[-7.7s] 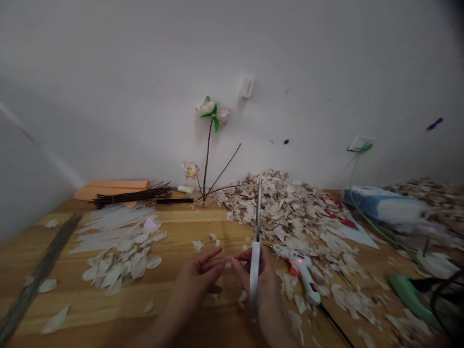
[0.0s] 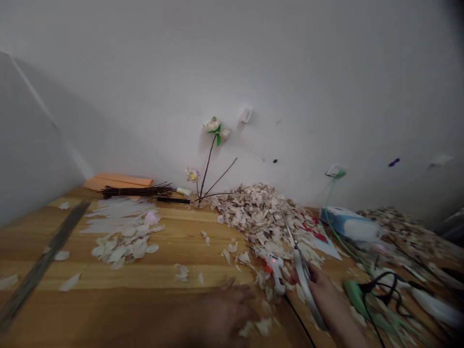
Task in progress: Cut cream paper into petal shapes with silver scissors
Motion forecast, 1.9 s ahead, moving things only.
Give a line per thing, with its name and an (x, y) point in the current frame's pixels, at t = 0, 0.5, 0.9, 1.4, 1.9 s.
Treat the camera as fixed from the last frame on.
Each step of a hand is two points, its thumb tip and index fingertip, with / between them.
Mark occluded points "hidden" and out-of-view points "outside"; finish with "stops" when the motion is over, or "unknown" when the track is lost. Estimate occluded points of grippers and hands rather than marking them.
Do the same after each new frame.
silver scissors: (297, 254) (280, 253) (281, 252) (280, 251) hidden
cream paper piece: hidden (249, 264) (249, 264) (249, 256) (221, 266)
right hand: (291, 270)/(299, 269) (275, 259)/(277, 261) (279, 263)/(280, 262) (273, 263)/(276, 261) unknown

